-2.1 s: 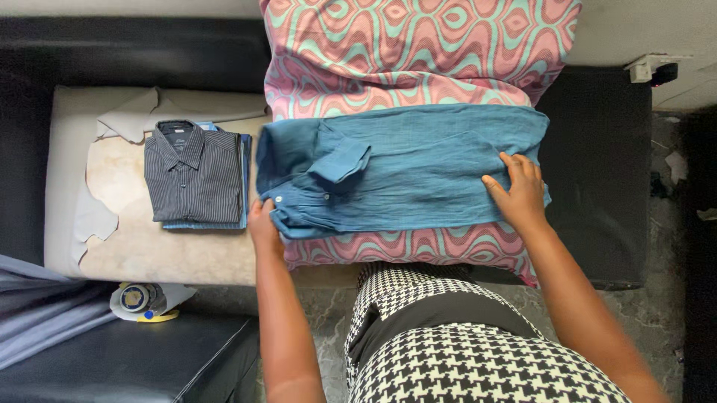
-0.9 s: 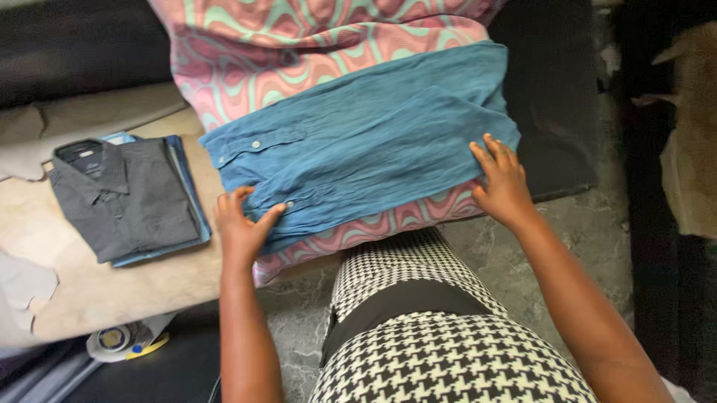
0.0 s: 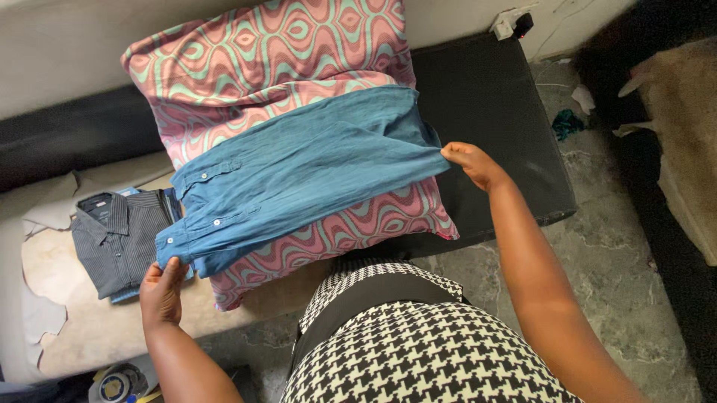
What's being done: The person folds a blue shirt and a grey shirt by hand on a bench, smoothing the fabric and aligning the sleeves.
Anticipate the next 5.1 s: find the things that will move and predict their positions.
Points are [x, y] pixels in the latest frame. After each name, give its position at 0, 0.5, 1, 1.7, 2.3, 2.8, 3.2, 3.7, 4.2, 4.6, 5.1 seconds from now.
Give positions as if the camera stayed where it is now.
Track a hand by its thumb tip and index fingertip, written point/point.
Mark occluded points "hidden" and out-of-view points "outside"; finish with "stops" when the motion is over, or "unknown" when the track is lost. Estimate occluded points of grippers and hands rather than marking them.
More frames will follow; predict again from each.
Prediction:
blue denim shirt: [308, 177] [318, 170] [313, 189] [312, 187] [316, 177] [314, 182] [307, 184] [320, 188] stops
left hand: [178, 262]/[178, 260] [220, 238]/[210, 234] [222, 290]/[209, 278] [231, 277]/[222, 272] [226, 252]/[212, 262] [200, 254]/[190, 261] [284, 229]/[266, 215] [209, 203]/[215, 225] [186, 177]/[198, 193] [191, 187]/[195, 192] [194, 190]/[212, 197]
right hand: [442, 152]/[442, 160] [434, 175]/[436, 163] [454, 206]/[451, 196] [394, 207]/[400, 192] [389, 178]/[394, 168] [391, 178]/[397, 170] [364, 191]/[366, 165] [418, 108]/[413, 121] [424, 95]/[412, 102] [401, 105]/[396, 102] [406, 102]/[399, 102]

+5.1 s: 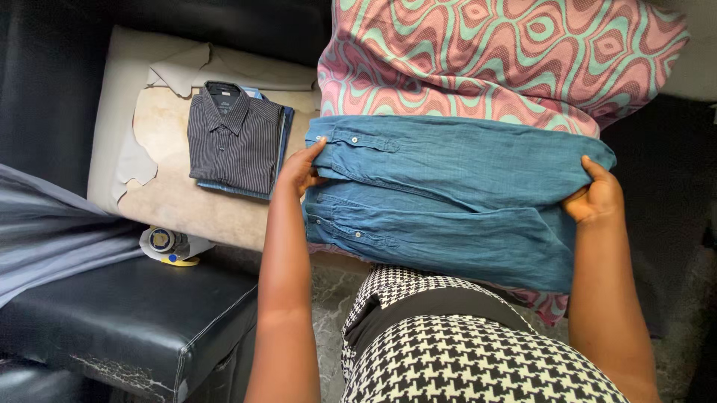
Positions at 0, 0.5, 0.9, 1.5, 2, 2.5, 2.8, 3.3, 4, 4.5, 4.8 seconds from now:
blue denim shirt: [448, 199] [444, 193] [439, 187] [461, 181] [458, 183] [484, 189] [459, 199] [424, 199] [405, 204] [389, 220] [413, 225]
left hand: [324, 141]/[330, 150] [314, 112]/[324, 110] [323, 106]/[329, 106] [442, 126]/[437, 106] [425, 128]/[399, 106] [498, 167]/[489, 134] [409, 150]/[388, 128] [286, 232]/[295, 238] [317, 240]/[309, 231] [305, 260]/[291, 239] [343, 284]/[328, 260]
right hand: [585, 158]/[572, 150] [602, 144]/[586, 136] [589, 131]/[575, 124] [524, 112]/[536, 102] [549, 133]/[569, 123] [538, 137]/[553, 117] [501, 170]/[522, 138] [455, 112]/[455, 104] [341, 110]/[349, 87] [340, 110]/[331, 105] [379, 119]/[359, 109]

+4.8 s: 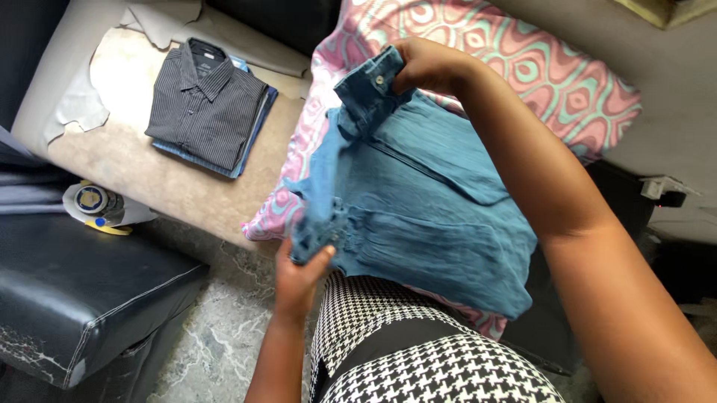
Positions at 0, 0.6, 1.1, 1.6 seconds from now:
blue denim shirt: [417, 196] [461, 202] [485, 205] [488, 205]
left hand: [330, 250]/[317, 225] [454, 298]/[466, 278] [469, 275]/[474, 250] [475, 169]/[470, 142]
right hand: [396, 93]/[378, 80] [517, 136]/[516, 123] [480, 138]/[462, 118] [518, 174]/[526, 165]

